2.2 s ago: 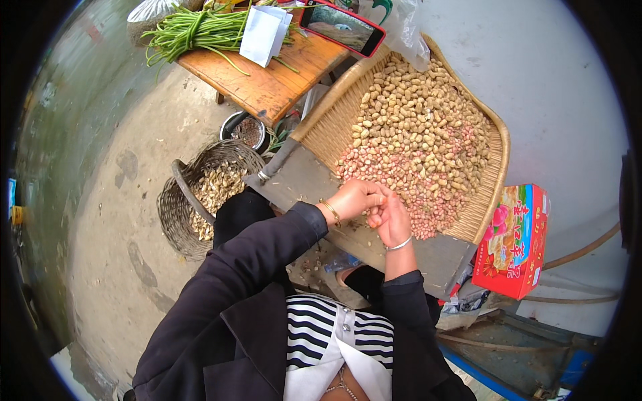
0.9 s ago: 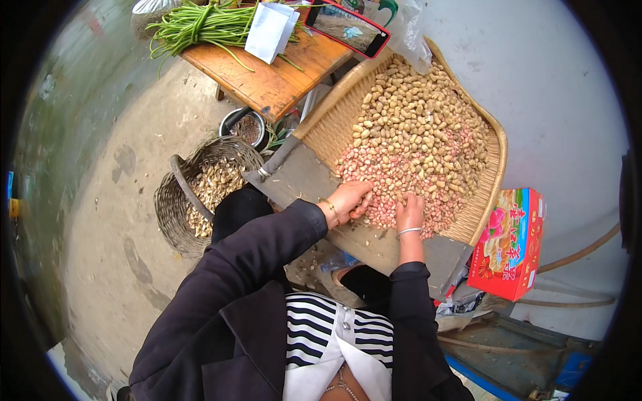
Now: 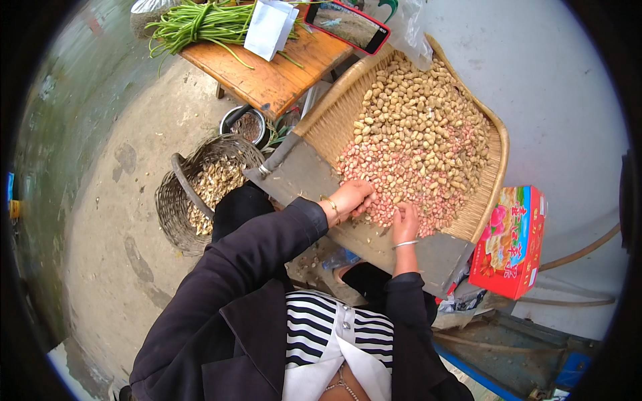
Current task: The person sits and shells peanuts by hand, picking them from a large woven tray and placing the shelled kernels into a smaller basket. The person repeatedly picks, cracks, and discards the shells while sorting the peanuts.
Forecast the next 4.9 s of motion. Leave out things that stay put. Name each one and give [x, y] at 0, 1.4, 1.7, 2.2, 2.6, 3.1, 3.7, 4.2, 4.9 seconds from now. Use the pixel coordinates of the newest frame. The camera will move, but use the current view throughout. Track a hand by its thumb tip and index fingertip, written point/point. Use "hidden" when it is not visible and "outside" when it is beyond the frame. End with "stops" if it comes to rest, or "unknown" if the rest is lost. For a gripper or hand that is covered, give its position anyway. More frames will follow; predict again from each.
left hand: [373, 187]/[373, 197] [368, 191]/[376, 192] [365, 176]/[369, 183] [368, 171]/[366, 182] [373, 175]/[376, 186] [381, 187]/[383, 193] [381, 190]/[384, 196] [360, 151]/[359, 154] [353, 147]/[362, 151]
right hand: [397, 211]/[399, 206] [403, 210]/[400, 208] [406, 205]/[404, 202] [388, 158]/[391, 153] [379, 183]/[379, 178] [385, 189]/[378, 180] [387, 186]/[375, 178] [411, 170]/[404, 174] [372, 141]/[375, 134]

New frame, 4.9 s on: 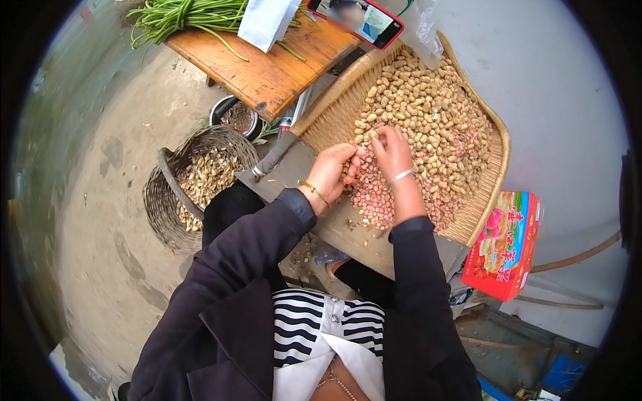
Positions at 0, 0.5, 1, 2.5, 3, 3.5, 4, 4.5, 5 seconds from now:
peanut pod: [373, 134] [383, 176] [384, 166] hidden hidden hidden hidden hidden hidden
peanut pod: hidden hidden hidden hidden hidden [374, 150] [374, 156] [374, 172] hidden
left hand: [356, 148]/[365, 153] [381, 178]/[379, 176] [367, 155]/[366, 160] [351, 148]/[356, 155] [350, 148]/[357, 153] [365, 144]/[374, 145] [368, 151]/[374, 150] [380, 173]/[382, 173] [381, 177]/[383, 184]
right hand: [374, 141]/[378, 134] [387, 176]/[384, 176] [393, 164]/[387, 163] [372, 131]/[372, 122] [369, 139]/[372, 130] [378, 150]/[371, 150] [381, 158]/[375, 155] [387, 166]/[375, 157] [387, 173]/[374, 166]

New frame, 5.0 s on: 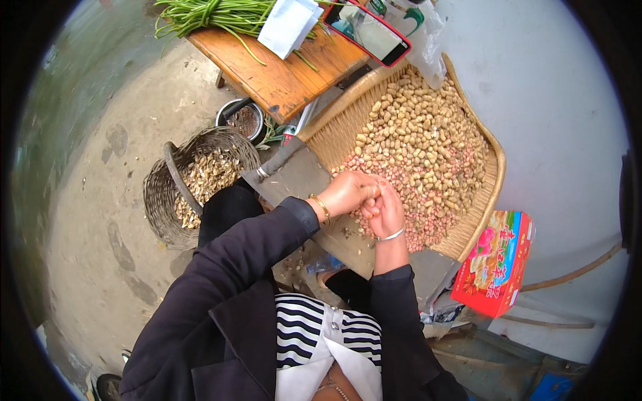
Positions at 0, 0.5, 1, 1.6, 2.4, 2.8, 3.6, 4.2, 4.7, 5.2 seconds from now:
handful of empty peanut shells: hidden [345, 184] [340, 176] [346, 191] [351, 197] [351, 199] [345, 178] [351, 187] [345, 182] [346, 186]
peanut pod: hidden hidden [366, 138] [368, 169] [369, 180] hidden hidden hidden hidden hidden
left hand: [378, 187]/[380, 194] [352, 165]/[359, 174] [348, 153]/[354, 159] [364, 165]/[366, 175] [366, 173]/[369, 180] [364, 177]/[373, 184] [347, 153]/[360, 166] [361, 166]/[363, 176] [355, 159]/[357, 168] [373, 178]/[373, 180]
right hand: [385, 184]/[372, 176] [386, 170]/[379, 174] [366, 142]/[368, 136] [367, 174]/[368, 168] [378, 172]/[374, 171] [385, 153]/[385, 149] [379, 130]/[379, 126] [407, 164]/[405, 160] [386, 139]/[389, 134] [379, 177]/[377, 172]

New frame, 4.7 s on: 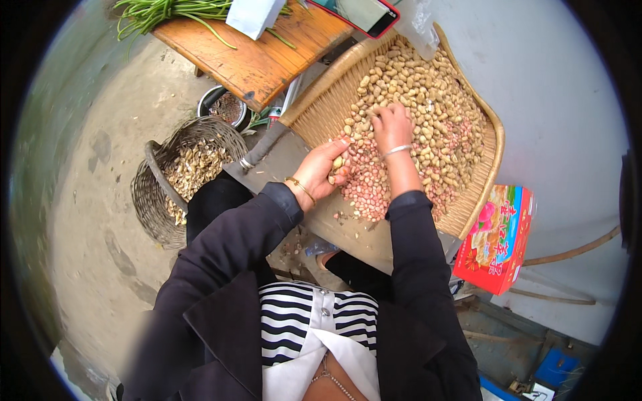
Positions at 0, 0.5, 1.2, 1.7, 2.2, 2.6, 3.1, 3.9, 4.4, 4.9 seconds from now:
handful of empty peanut shells: [337, 165] [338, 169] [338, 174] [335, 179] hidden hidden hidden hidden hidden hidden
peanut pod: hidden hidden hidden hidden hidden [387, 187] [374, 191] [365, 191] [391, 185] hidden
left hand: [346, 140]/[348, 149] [366, 159]/[367, 161] [348, 153]/[352, 156] [343, 160]/[344, 163] [160, 149]/[156, 139] [313, 173]/[321, 169] [374, 194]/[375, 200] [367, 188]/[369, 196] [355, 176]/[361, 183] [358, 171]/[362, 182]
right hand: [379, 116]/[381, 111] [373, 158]/[370, 152] [366, 161]/[362, 156] [387, 167]/[381, 167] [389, 187]/[390, 179] [385, 194]/[388, 188] [376, 196]/[372, 183] [372, 185]/[362, 179] [396, 178]/[388, 180] [399, 163]/[403, 156]

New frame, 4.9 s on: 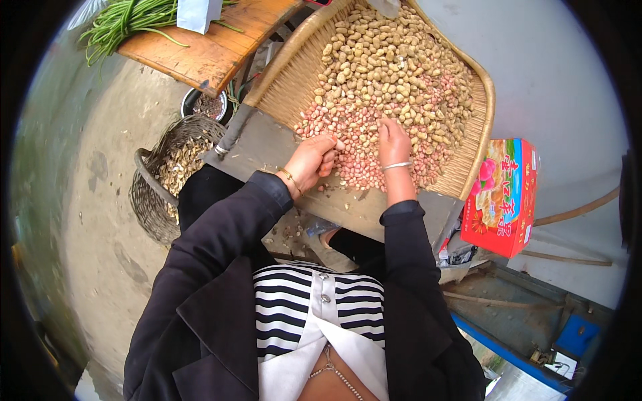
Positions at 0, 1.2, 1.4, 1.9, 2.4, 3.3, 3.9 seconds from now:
left hand: [334, 140]/[340, 150] [345, 143]/[348, 157] [345, 143]/[348, 157] [346, 144]/[345, 148] [355, 152]/[354, 159] [347, 175]/[347, 172] [357, 161]/[364, 153]
right hand: [379, 126]/[383, 119] [360, 156]/[357, 140] [361, 156]/[358, 141] [373, 154]/[373, 143] [358, 158]/[355, 148] [356, 169]/[354, 165] [364, 155]/[360, 156]

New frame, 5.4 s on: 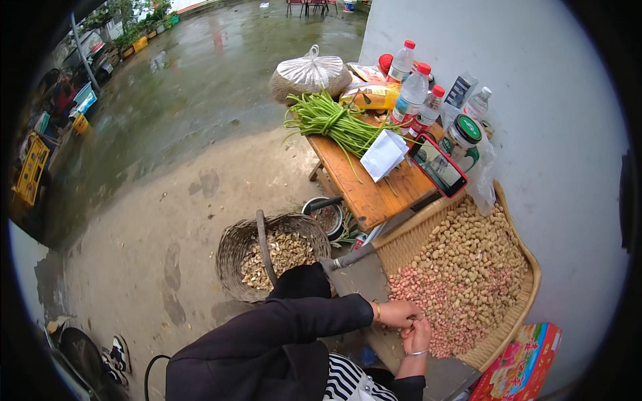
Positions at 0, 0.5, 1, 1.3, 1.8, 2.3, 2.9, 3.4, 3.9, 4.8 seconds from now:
left hand: [411, 323]/[420, 320] [408, 325]/[412, 321] [398, 330]/[405, 326] [397, 339]/[401, 336] [392, 342]/[395, 337] [387, 343]/[391, 338] [375, 305]/[370, 315] [238, 47]/[228, 27] [251, 42]/[243, 29] [374, 292]/[379, 299]
right hand: [415, 320]/[413, 313] [412, 321]/[411, 314] [401, 326]/[400, 318] [398, 334]/[397, 326] [393, 338]/[392, 328] [388, 340]/[391, 331] [436, 324]/[437, 315] [448, 347]/[448, 340] [441, 357]/[441, 351] [434, 355]/[433, 354]

